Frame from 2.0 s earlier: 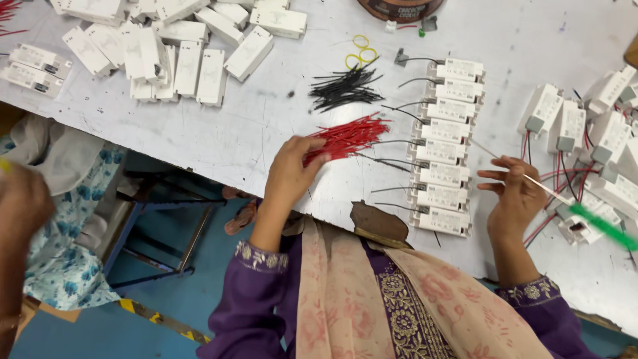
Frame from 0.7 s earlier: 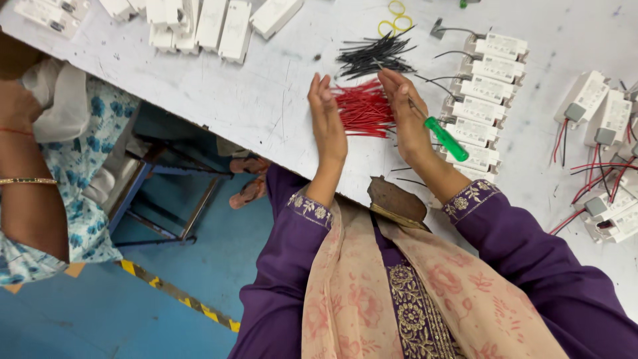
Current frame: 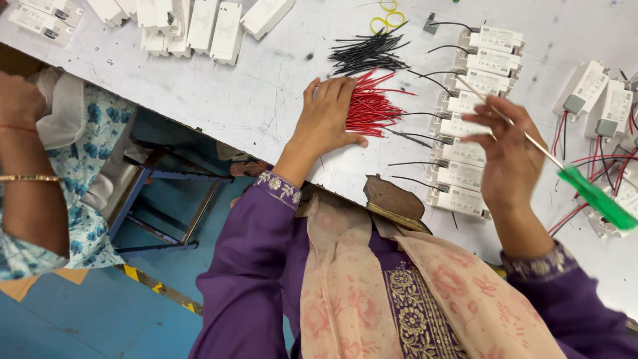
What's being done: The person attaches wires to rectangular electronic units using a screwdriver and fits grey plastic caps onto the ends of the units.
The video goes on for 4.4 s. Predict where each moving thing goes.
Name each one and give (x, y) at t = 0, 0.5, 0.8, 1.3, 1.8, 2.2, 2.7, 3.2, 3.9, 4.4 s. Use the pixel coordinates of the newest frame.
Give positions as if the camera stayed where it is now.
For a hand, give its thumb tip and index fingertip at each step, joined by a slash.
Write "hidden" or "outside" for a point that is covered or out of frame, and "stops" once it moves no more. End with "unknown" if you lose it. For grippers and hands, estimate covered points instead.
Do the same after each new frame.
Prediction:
green-handled screwdriver: (564, 171) (607, 192) (552, 163) (636, 215) (632, 176) (596, 169) (636, 188) (542, 227) (529, 236) (516, 249)
pile of red wires: (365, 105) (372, 112) (371, 119) (383, 116) stops
small bunch of red wires: hidden hidden hidden (374, 90) (475, 151) (474, 177) (431, 175) (427, 185) (428, 193) (428, 195)
left hand: (365, 147)/(352, 79) (365, 119)/(348, 83) (363, 113)/(358, 104) (368, 94)/(364, 95) (465, 163)/(482, 168) (476, 180)/(485, 195) (437, 181)/(431, 174) (423, 191)/(418, 185) (427, 199)/(422, 191) (430, 201)/(422, 193)
right hand: (521, 124)/(492, 103) (551, 165)/(524, 166) (546, 165)/(521, 161) (575, 184)/(541, 178) (605, 124)/(575, 105) (542, 131)/(493, 124) (551, 186)/(514, 192) (478, 204)/(470, 204) (470, 210)/(469, 209) (461, 216)/(463, 215)

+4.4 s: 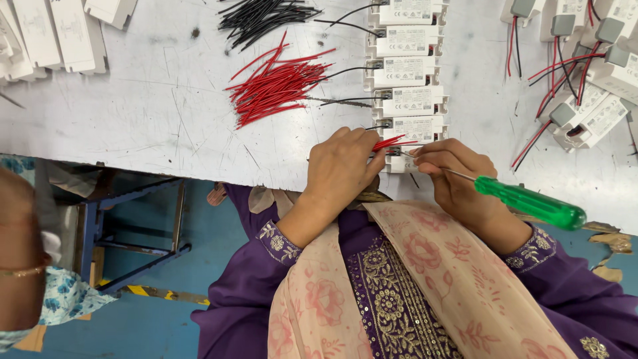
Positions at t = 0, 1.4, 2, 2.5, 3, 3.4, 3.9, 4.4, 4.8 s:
green-handled screwdriver: (482, 184) (506, 123) (481, 137) (476, 139) (470, 147) (479, 124) (465, 134) (506, 94) (523, 62)
small bunch of red wires: (381, 145) (343, 124) (345, 117) (350, 117) (354, 117) (354, 118) (354, 117) (333, 111) (346, 78)
left hand: (384, 151)/(374, 144) (354, 128)/(351, 124) (360, 124)/(353, 119) (361, 125)/(355, 121) (363, 125)/(354, 122) (361, 125)/(354, 121) (362, 125)/(353, 123) (344, 112)/(338, 117) (357, 83)/(348, 77)
right hand: (419, 161)/(420, 160) (424, 115)/(419, 125) (413, 121)/(413, 127) (411, 123)/(410, 128) (409, 128)/(407, 132) (416, 117)/(414, 124) (407, 122)/(406, 129) (421, 102)/(416, 113) (434, 73)/(421, 84)

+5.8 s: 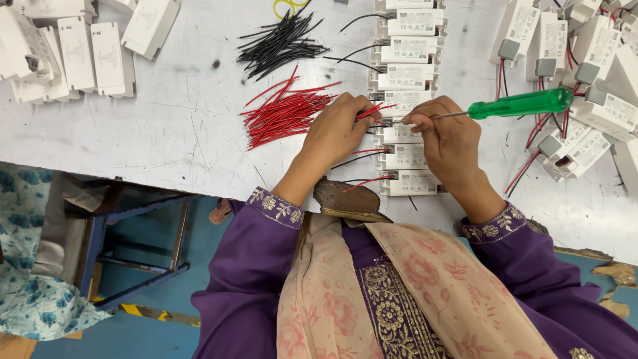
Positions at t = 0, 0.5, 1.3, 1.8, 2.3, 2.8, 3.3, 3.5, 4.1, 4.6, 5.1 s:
green-handled screwdriver: (477, 111) (468, 130) (474, 122) (521, 49) (479, 55) (488, 53) (515, 46) (518, 66) (513, 101) (529, 107) (523, 62)
small bunch of red wires: (368, 112) (370, 108) (375, 107) (362, 81) (360, 80) (364, 80) (366, 88) (367, 90) (367, 93) (351, 90) (372, 79)
left hand: (371, 120)/(373, 115) (375, 115)/(372, 108) (386, 113)/(375, 107) (364, 83)/(362, 82) (368, 91)/(362, 85) (378, 87)/(373, 83) (392, 90)/(387, 92) (392, 91)/(383, 96) (390, 89)/(381, 96) (376, 88)/(371, 93) (376, 80)/(370, 74)
right hand: (413, 111)/(409, 117) (415, 118)/(408, 122) (415, 109)/(411, 116) (442, 66)/(432, 79) (416, 66)/(412, 74) (416, 66)/(408, 74) (411, 84)/(404, 81) (408, 89)/(406, 86) (403, 95)/(411, 88) (423, 85)/(427, 83) (453, 68)/(434, 76)

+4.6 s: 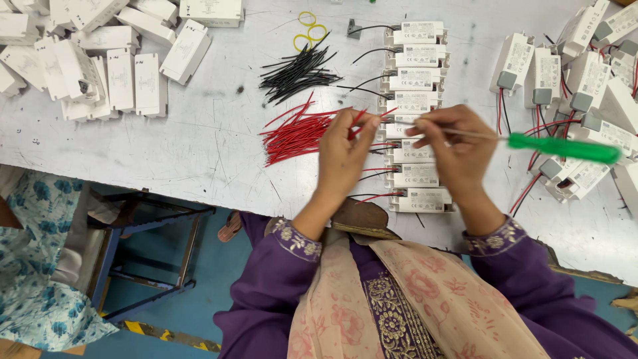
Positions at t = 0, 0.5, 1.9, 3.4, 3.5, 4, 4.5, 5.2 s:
green-handled screwdriver: (514, 141) (506, 103) (456, 110) (445, 85) (441, 96) (433, 116) (431, 121) (601, 84)
small bunch of red wires: (357, 124) (375, 115) (376, 123) (376, 150) (365, 175) (364, 185) (374, 166) (351, 144)
left hand: (379, 122)/(374, 126) (379, 116)/(374, 111) (377, 128)/(374, 120) (379, 150)/(391, 161) (383, 156)/(390, 174) (382, 166)/(391, 180) (389, 173)/(390, 183) (366, 148)/(364, 146)
right hand: (421, 120)/(424, 119) (446, 106)/(431, 113) (410, 113)/(407, 118) (404, 143)/(404, 131) (400, 151)/(400, 136) (400, 165)/(398, 160) (408, 171)/(409, 170) (537, 102)/(518, 99)

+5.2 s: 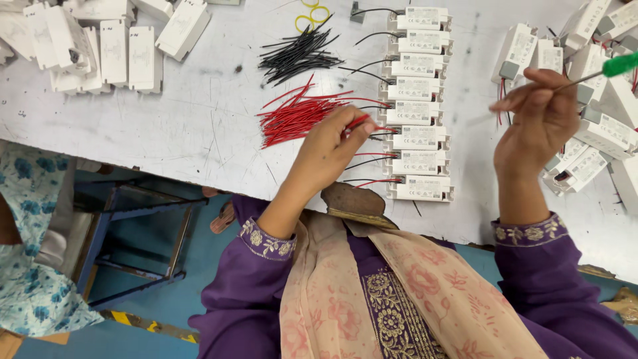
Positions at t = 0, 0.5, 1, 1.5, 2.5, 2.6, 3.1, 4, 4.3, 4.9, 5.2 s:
green-handled screwdriver: (608, 69) (524, 51) (489, 52) (473, 75) (573, 24) (574, 18) outside (459, 35) (476, 91) (535, 83) (607, 35)
small bunch of red wires: (357, 123) (391, 72) (387, 81) (391, 83) (344, 59) (337, 57) (366, 65) (395, 129) (309, 155) (325, 136) (391, 72)
left hand: (372, 126)/(369, 125) (393, 79)/(387, 71) (387, 90)/(378, 80) (385, 88)/(379, 84) (354, 58)/(345, 68) (342, 49)/(344, 63) (365, 64)/(380, 68) (407, 139)/(394, 128) (322, 153)/(328, 156) (323, 143)/(329, 132) (398, 75)/(396, 66)
right hand: (544, 86)/(525, 83) (468, 56)/(449, 66) (440, 62)/(430, 74) (428, 74)/(424, 89) (507, 45)/(487, 57) (511, 47)/(496, 56) (602, 8)/outside (453, 41)/(454, 34) (459, 105)/(470, 71) (548, 74)/(532, 66) outside/(601, 49)

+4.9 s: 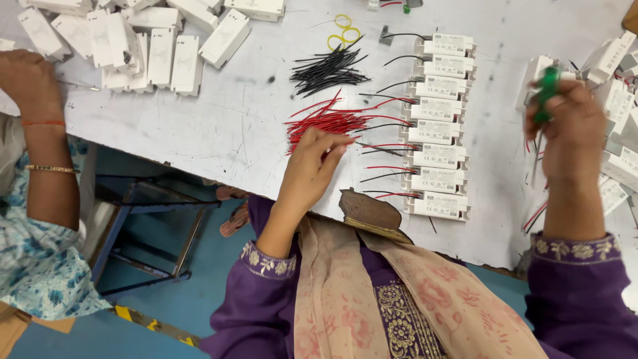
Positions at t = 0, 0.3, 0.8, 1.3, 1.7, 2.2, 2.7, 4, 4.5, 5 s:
green-handled screwdriver: (542, 110) (608, 68) (555, 43) (512, 54) (508, 62) (545, 49) (521, 51) (499, 54) (552, 30) (534, 27)
small bunch of red wires: (345, 143) (410, 90) (417, 87) (449, 62) (437, 65) (408, 90) (408, 93) (410, 94) (415, 74) (430, 75)
left hand: (343, 148)/(349, 140) (416, 93)/(414, 85) (413, 88)/(416, 83) (450, 67)/(454, 62) (443, 68)/(438, 70) (413, 95)/(409, 93) (412, 97)/(408, 95) (412, 98)/(405, 97) (418, 75)/(411, 74) (428, 74)/(425, 73)
right hand: (555, 102)/(540, 94) outside/(603, 80) outside/(556, 51) (464, 57)/(468, 52) (482, 59)/(480, 66) outside/(549, 62) (612, 19)/(524, 67) (575, 29)/(498, 73) outside/(549, 48) (625, 6)/(537, 37)

